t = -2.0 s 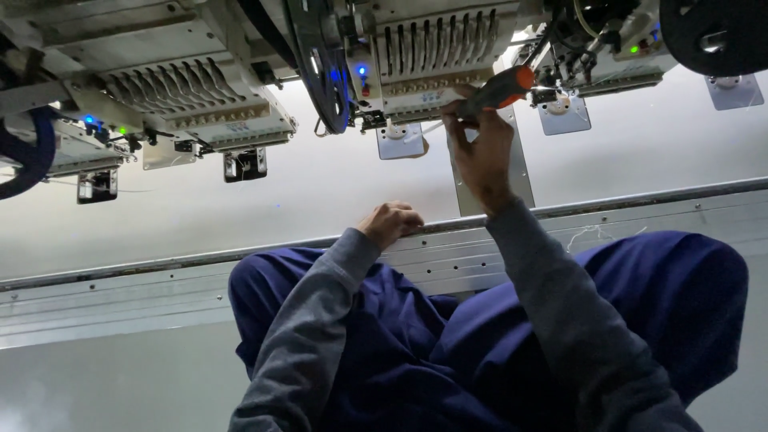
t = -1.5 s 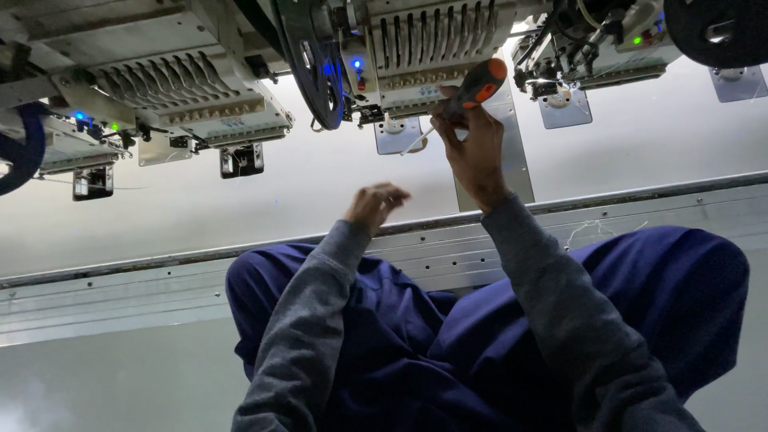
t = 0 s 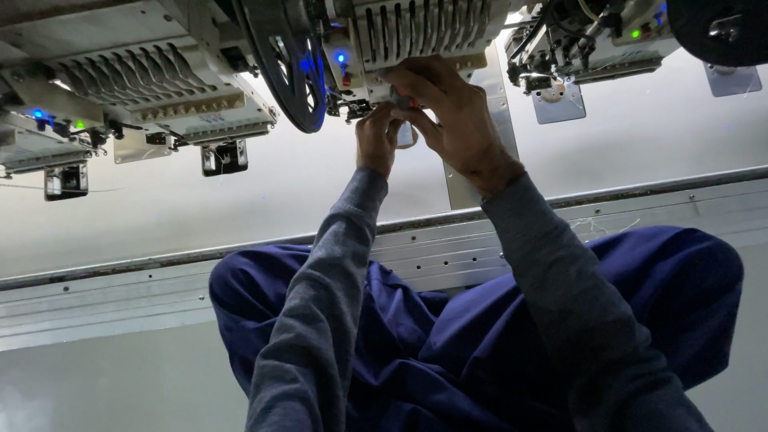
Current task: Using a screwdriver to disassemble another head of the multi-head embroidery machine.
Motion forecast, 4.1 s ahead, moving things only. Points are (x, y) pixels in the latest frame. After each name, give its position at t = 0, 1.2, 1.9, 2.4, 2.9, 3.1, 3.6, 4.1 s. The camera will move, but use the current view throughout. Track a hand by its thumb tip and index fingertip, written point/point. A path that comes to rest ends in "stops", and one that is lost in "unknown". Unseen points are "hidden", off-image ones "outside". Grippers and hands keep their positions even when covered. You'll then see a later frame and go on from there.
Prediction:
orange and grey screwdriver: (404, 103) (402, 77) (412, 76) (413, 76) (419, 87) (423, 86) (438, 80) (432, 81)
left hand: (403, 118)/(404, 112) (408, 114)/(408, 98) (401, 116)/(408, 113) (412, 114)/(415, 105) (411, 114)/(412, 108) (413, 112)/(416, 109) (420, 110)/(423, 98) (414, 113)/(421, 100)
right hand: (392, 109)/(388, 80) (384, 85)/(387, 55) (379, 61)/(381, 78) (405, 38)/(413, 85) (403, 46)/(414, 93) (401, 46)/(416, 93) (413, 86)/(430, 56) (431, 81)/(426, 53)

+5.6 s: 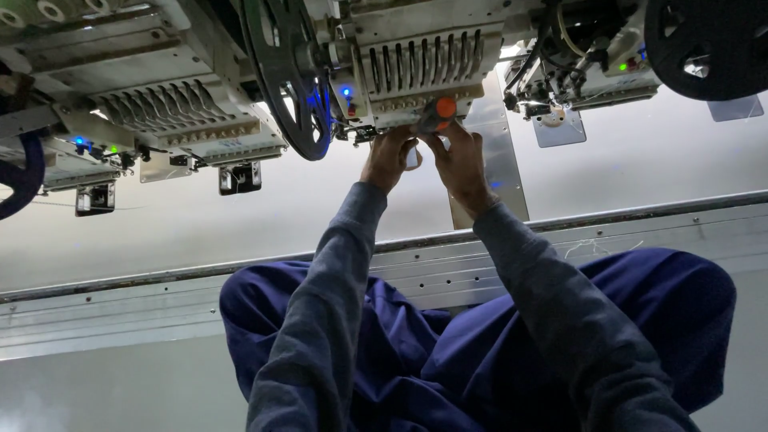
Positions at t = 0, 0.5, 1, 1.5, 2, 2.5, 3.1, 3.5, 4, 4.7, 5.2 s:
orange and grey screwdriver: (437, 115) (432, 125) (419, 123) (412, 116) (439, 122) (422, 115) (425, 121) (420, 123) (432, 112) (437, 96) (440, 92)
left hand: (423, 138)/(421, 133) (419, 139)/(415, 133) (420, 139)/(413, 137) (421, 143)/(413, 130) (423, 144)/(420, 137) (419, 139)/(415, 135) (421, 140)/(411, 131) (418, 138)/(415, 130) (417, 144)/(416, 135) (405, 175)/(407, 170) (405, 182)/(408, 175)

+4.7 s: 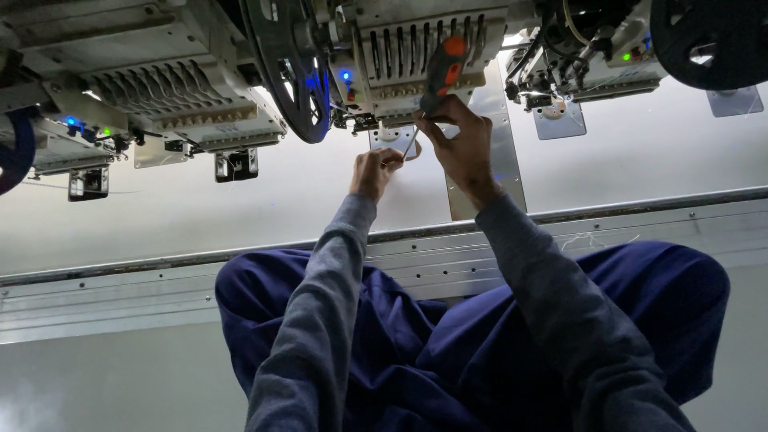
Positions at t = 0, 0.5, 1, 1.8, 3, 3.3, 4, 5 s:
orange and grey screwdriver: (439, 82) (442, 77) (433, 70) (435, 102) (453, 136) (439, 151) (393, 196) (480, 139)
left hand: (405, 164)/(407, 159) (404, 171)/(407, 164) (408, 235)/(415, 222) (409, 176)/(413, 157) (423, 152)/(399, 121) (419, 148)/(399, 124) (432, 186)/(420, 170) (475, 160)/(467, 156)
right hand: (415, 118)/(422, 114) (416, 119)/(425, 116) (422, 122)/(427, 113) (423, 139)/(429, 120) (448, 131)/(439, 131) (445, 135)/(432, 136) (402, 184)/(392, 178) (578, 211)/(544, 131)

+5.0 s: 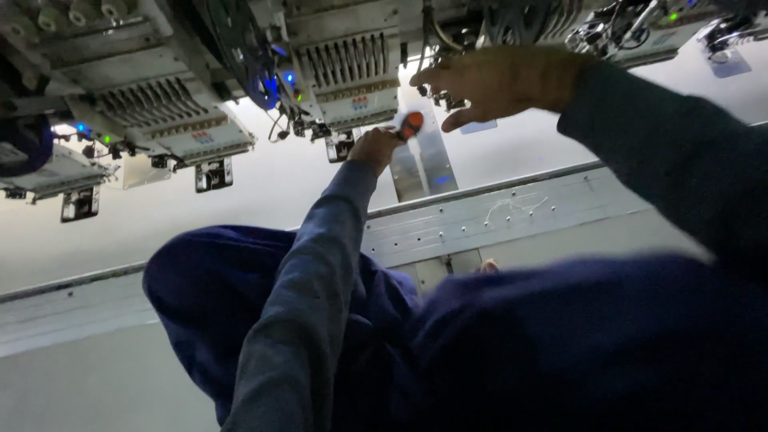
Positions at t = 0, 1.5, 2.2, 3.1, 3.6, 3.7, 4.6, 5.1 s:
orange and grey screwdriver: (408, 127) (466, 114) (351, 96) (353, 82) (345, 78) (343, 75) hidden hidden
square metal needle plate: hidden (400, 130) (293, 148) stops
left hand: (406, 143)/(401, 143) (438, 137)/(438, 132) (365, 130)/(361, 122) (349, 133)/(363, 114) (359, 118)/(353, 93) (352, 108)/(356, 107) (353, 115)/(349, 112) (352, 127)/(350, 119)
right hand: (449, 135)/(420, 87) (475, 129)/(457, 115) (326, 105)/(349, 93) (347, 96)/(351, 68) (332, 89)/(346, 83) (340, 85)/(342, 70) (325, 87)/(332, 67) (337, 102)/(352, 95)

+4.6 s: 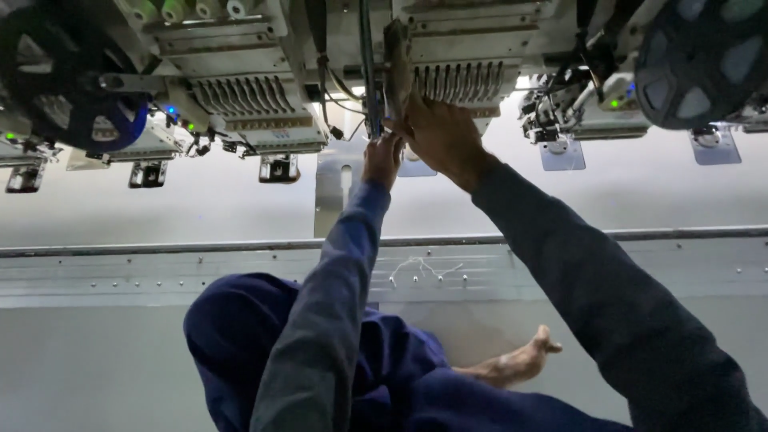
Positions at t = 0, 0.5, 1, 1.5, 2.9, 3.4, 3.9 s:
left hand: (410, 139)/(406, 135) (407, 152)/(407, 144) (402, 148)/(403, 144) (404, 147)/(404, 144) (402, 153)/(405, 149) (406, 157)/(407, 150) (409, 149)/(415, 146)
right hand: (393, 123)/(405, 104) (402, 138)/(419, 131) (410, 122)/(414, 102) (408, 122)/(404, 98) (415, 98)/(413, 104) (433, 98)/(417, 113) (428, 96)/(424, 116)

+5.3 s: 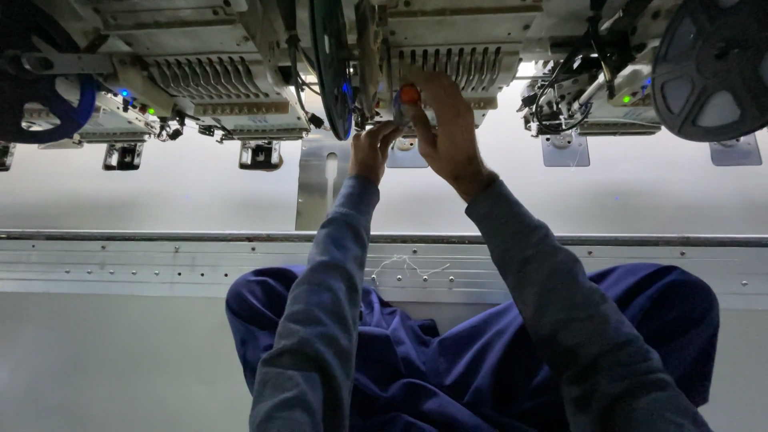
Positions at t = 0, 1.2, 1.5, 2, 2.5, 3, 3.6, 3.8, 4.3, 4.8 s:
orange and grey screwdriver: (407, 102) (399, 102) (404, 97) (398, 105) (396, 108) (397, 114) (396, 114) (390, 115) (403, 113) (406, 115)
right hand: (405, 104)/(399, 84) (407, 98)/(386, 76) (409, 95)/(400, 67) (413, 101)/(390, 76) (437, 144)/(464, 105) (385, 144)/(397, 127) (389, 132)/(391, 132) (380, 136)/(395, 128) (393, 127)/(402, 111) (389, 133)/(404, 104)

